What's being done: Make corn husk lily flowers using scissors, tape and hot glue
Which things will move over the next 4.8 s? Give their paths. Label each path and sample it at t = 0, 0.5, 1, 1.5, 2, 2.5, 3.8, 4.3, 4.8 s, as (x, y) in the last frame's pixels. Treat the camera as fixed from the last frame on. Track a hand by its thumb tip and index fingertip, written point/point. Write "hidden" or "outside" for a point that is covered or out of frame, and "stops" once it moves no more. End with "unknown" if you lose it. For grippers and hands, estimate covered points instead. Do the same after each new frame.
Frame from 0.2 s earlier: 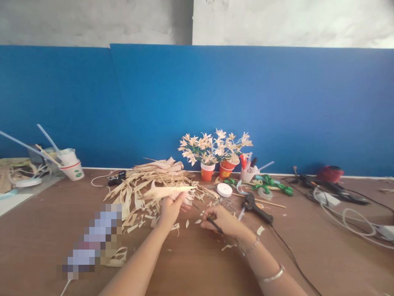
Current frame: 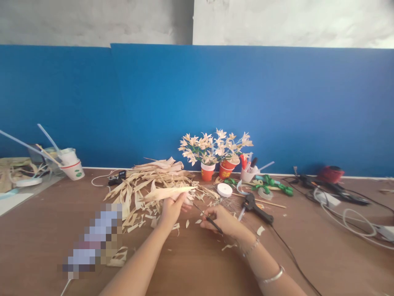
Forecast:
long pale corn husk: (167, 192) (168, 191) (167, 189) (174, 186) (179, 188) (177, 187) (170, 192) stops
left hand: (187, 192)/(189, 198) (187, 192)/(188, 195) (187, 193)/(188, 198) (188, 198)/(187, 203) (192, 201)/(188, 208) (191, 199)/(188, 207) (188, 194)/(187, 194) (190, 196)/(189, 197) (189, 196)/(189, 197)
right hand: (198, 227)/(205, 226) (197, 224)/(204, 224) (201, 228)/(206, 227) (205, 229)/(208, 229) (206, 233)/(209, 231) (207, 232)/(210, 230) (200, 224)/(205, 224) stops

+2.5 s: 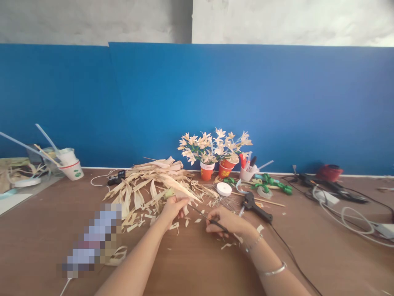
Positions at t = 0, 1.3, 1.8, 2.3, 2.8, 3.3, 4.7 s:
long pale corn husk: (177, 187) (169, 192) (170, 192) (170, 192) (170, 192) (170, 190) (177, 191)
left hand: (191, 199)/(187, 207) (187, 194)/(187, 194) (189, 195)/(188, 196) (189, 196)/(188, 197) (189, 196)/(189, 197) (189, 194)/(190, 196) (192, 201)/(191, 208)
right hand: (206, 231)/(209, 230) (199, 224)/(204, 224) (199, 222)/(205, 224) (199, 223)/(205, 224) (200, 222)/(205, 224) (202, 224)/(206, 225) (209, 235)/(211, 233)

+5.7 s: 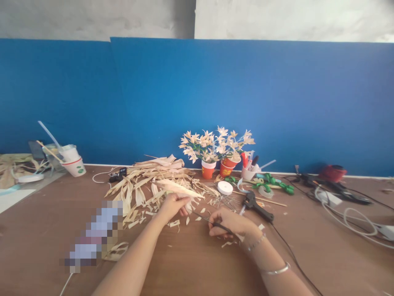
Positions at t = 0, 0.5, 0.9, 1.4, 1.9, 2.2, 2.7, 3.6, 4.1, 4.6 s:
long pale corn husk: (178, 189) (175, 188) (172, 190) (169, 188) (169, 191) (168, 191) (169, 191) (169, 192) (168, 190) (166, 190)
left hand: (192, 199)/(191, 204) (190, 194)/(189, 201) (189, 195)/(190, 196) (189, 193)/(190, 193) (190, 192)/(190, 195) (190, 192)/(190, 195) (190, 192)/(190, 196) (190, 192)/(188, 197) (188, 192)/(188, 194) (186, 191)/(186, 192)
right hand: (210, 235)/(212, 232) (208, 230)/(211, 229) (208, 228)/(210, 227) (206, 226)/(210, 225) (206, 225)/(209, 223) (206, 225)/(209, 224) (206, 225)/(209, 224) (203, 224)/(208, 223) (205, 226)/(208, 226) (209, 225)/(210, 224)

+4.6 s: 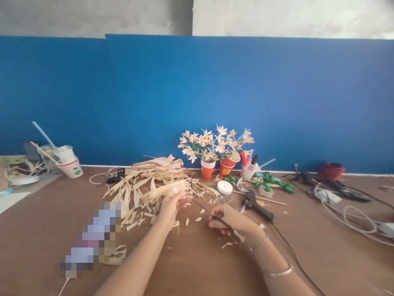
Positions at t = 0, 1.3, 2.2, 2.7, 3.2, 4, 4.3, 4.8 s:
black-handled scissors: (212, 215) (212, 201) (184, 203) (161, 196) (156, 205) stops
long pale corn husk: (165, 191) (156, 193) (144, 202) stops
small corn husk petal: (203, 211) (203, 211) (203, 211) hidden hidden (205, 200) (214, 189) (211, 193)
left hand: (185, 191)/(185, 192) (186, 189)/(186, 189) (184, 189)/(188, 196) (165, 193)/(163, 192) (182, 204)/(181, 204) (189, 201)/(194, 201) (172, 190)/(174, 182) (186, 196)/(190, 189)
right hand: (208, 226)/(210, 224) (208, 210)/(211, 206) (206, 206)/(208, 208) (205, 210)/(202, 213) (207, 207)/(205, 209) (205, 202)/(204, 203) (212, 194)/(214, 198) (211, 199)/(208, 198)

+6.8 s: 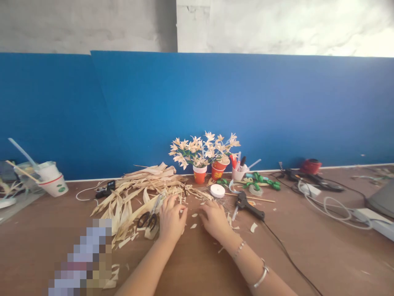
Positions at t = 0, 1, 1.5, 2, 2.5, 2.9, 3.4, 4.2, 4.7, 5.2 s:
small corn husk petal: (181, 210) (195, 213) (194, 215) (194, 215) (194, 215) (194, 214) (195, 214) hidden hidden hidden
small corn husk petal: hidden hidden hidden hidden hidden hidden (184, 222) (186, 220) (194, 214) (193, 214)
left hand: (183, 208)/(186, 211) (190, 216)/(196, 212) (189, 214)/(192, 216) (189, 215)/(192, 218) (188, 211)/(190, 216) (189, 213)/(191, 217) (177, 209)/(179, 213) (182, 219)/(187, 221) (188, 214)/(192, 216) (189, 213)/(191, 216)
right hand: (203, 213)/(198, 214) (196, 212)/(199, 217) (198, 213)/(196, 217) (199, 215)/(196, 218) (201, 210)/(200, 213) (197, 212)/(195, 215) (201, 210)/(199, 215) (193, 221)/(190, 220) (198, 212)/(196, 218) (197, 213)/(195, 216)

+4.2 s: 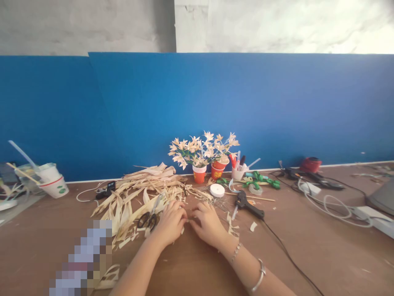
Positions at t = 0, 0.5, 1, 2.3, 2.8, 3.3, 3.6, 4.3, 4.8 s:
small corn husk petal: (186, 220) (194, 214) (193, 214) (194, 215) (196, 216) hidden hidden hidden hidden
small corn husk petal: (183, 230) hidden hidden hidden (183, 230) (192, 215) (193, 213) stops
left hand: (183, 219)/(187, 221) (189, 214)/(192, 216) (189, 213)/(191, 216) (189, 209)/(191, 212) (184, 229)/(181, 231) (188, 216)/(191, 216) (190, 215)/(191, 217) (189, 214)/(189, 218) (190, 213)/(192, 215)
right hand: (193, 221)/(190, 220) (198, 211)/(196, 217) (197, 213)/(195, 216) (198, 209)/(197, 210) (207, 208)/(201, 209) (195, 215)/(193, 218) (196, 213)/(195, 215) (199, 212)/(197, 214) (198, 211)/(196, 213)

